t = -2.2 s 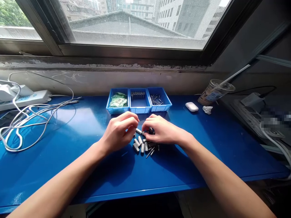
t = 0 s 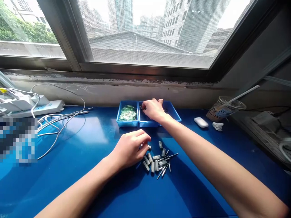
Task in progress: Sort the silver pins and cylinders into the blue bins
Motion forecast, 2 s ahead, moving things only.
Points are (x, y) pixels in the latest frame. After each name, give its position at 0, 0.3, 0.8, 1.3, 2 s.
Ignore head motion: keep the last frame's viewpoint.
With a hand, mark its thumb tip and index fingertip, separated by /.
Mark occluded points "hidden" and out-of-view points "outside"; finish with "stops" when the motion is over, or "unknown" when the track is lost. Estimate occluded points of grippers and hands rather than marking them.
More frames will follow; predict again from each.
thin silver pin: (172, 156) (172, 156) (172, 156) (168, 157) (152, 136)
right hand: (146, 109)/(143, 110) (145, 109)/(143, 110) (154, 119)/(151, 119) (177, 157)/(173, 160) (154, 138)/(150, 130)

